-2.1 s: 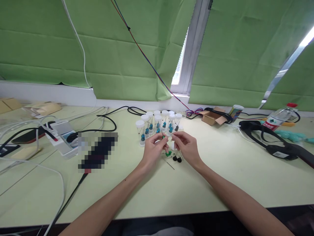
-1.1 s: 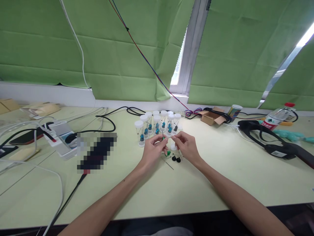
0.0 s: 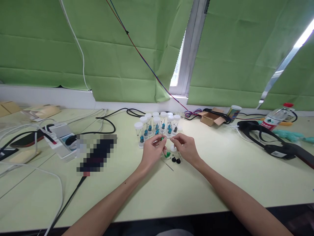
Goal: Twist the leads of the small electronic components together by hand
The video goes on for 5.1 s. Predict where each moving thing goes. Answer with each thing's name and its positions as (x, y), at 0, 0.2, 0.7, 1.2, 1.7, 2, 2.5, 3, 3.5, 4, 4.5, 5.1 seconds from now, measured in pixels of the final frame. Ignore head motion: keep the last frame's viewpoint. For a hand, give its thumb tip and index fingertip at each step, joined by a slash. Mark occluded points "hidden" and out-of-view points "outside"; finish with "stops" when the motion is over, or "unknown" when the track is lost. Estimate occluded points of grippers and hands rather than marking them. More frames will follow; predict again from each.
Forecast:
small green component with wire leads: (162, 139) (162, 139) (162, 139) (164, 141) (166, 142) (165, 142) (168, 146) (169, 146) (169, 146) (168, 146) (167, 144) (167, 147)
left hand: (168, 139)/(168, 140) (169, 138)/(168, 139) (168, 138)/(165, 139) (170, 141)/(168, 141) (170, 142)/(170, 140) (170, 142)/(169, 141) (172, 147)/(173, 147) (173, 147)/(174, 148) (173, 147)/(173, 149) (171, 146)/(172, 148) (171, 143)/(171, 145) (168, 142)/(168, 142)
right hand: (172, 139)/(173, 144) (173, 138)/(172, 143) (172, 144)/(172, 148) (172, 144)/(170, 148) (172, 146)/(168, 148) (172, 141)/(169, 144) (174, 137)/(175, 142) (175, 136)/(177, 142) (174, 138)/(174, 144) (173, 139)/(174, 145) (172, 139)/(171, 143) (176, 139)/(175, 142)

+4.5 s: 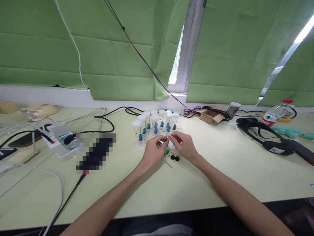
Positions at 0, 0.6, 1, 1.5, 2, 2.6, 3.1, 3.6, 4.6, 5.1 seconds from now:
small black component with wire leads: hidden (182, 152) (182, 152) (182, 152) (182, 150) (181, 147) (180, 147) (179, 148) (176, 148) (176, 146)
left hand: (169, 141)/(170, 143) (166, 140)/(167, 140) (164, 138)/(163, 136) (164, 139)/(158, 130) (165, 139)/(159, 127) (165, 140)/(159, 128) (165, 140)/(159, 129) (165, 139)/(157, 128) (166, 138)/(166, 139) (167, 138)/(166, 139)
right hand: (170, 137)/(170, 141) (174, 137)/(174, 140) (175, 138)/(176, 142) (173, 142)/(185, 149) (175, 153)/(183, 150) (176, 149)/(180, 149) (178, 150)/(179, 149) (177, 150)/(179, 149) (176, 148)/(180, 149) (176, 146)/(180, 148)

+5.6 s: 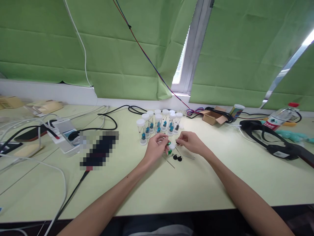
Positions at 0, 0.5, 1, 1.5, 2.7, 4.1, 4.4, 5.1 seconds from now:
small black component with wire leads: (178, 143) (175, 141) (173, 140) stops
right hand: (176, 141)/(181, 143) (176, 137)/(177, 140) (174, 140)/(175, 142) (173, 143)/(171, 140) (171, 145)/(169, 144) (172, 146)/(173, 140) (171, 145)/(173, 141) (170, 143)/(173, 138)

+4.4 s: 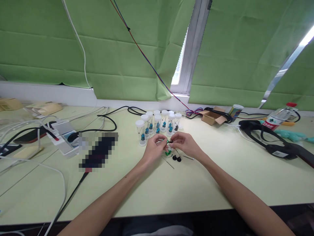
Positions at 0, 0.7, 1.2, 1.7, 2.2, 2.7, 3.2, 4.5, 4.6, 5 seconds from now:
right hand: (170, 146)/(172, 142) (170, 144)/(172, 139) (170, 142)/(173, 139) (170, 142)/(172, 137) (170, 142)/(172, 138) (171, 139)/(173, 139) (172, 137)/(172, 140) stops

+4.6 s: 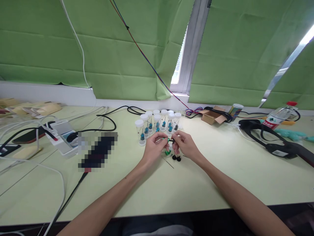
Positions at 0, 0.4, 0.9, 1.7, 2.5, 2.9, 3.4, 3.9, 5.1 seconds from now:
left hand: (170, 139)/(167, 139) (169, 138)/(167, 139) (167, 138)/(165, 138) (167, 137)/(165, 137) (168, 138)/(166, 138) (169, 138)/(167, 138) (171, 141)/(167, 139) (171, 139)/(166, 138) (165, 133)/(166, 136)
right hand: (173, 134)/(173, 141) (172, 134)/(173, 141) (170, 139)/(170, 140) (169, 140)/(170, 142) (171, 136)/(172, 147) (172, 134)/(173, 149) (173, 133)/(174, 151) (174, 132)/(173, 146) (172, 136)/(172, 141)

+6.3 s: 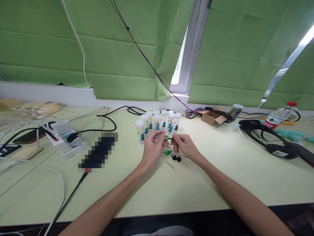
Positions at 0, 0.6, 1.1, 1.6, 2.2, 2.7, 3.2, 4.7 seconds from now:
left hand: (166, 134)/(165, 133) (165, 133)/(159, 127) (165, 134)/(160, 129) stops
right hand: (173, 133)/(173, 146) (170, 140)/(171, 139) (171, 137)/(171, 142) (172, 135)/(173, 147) (170, 138)/(172, 140) (170, 139)/(173, 144) (171, 135)/(173, 147) (172, 136)/(173, 138)

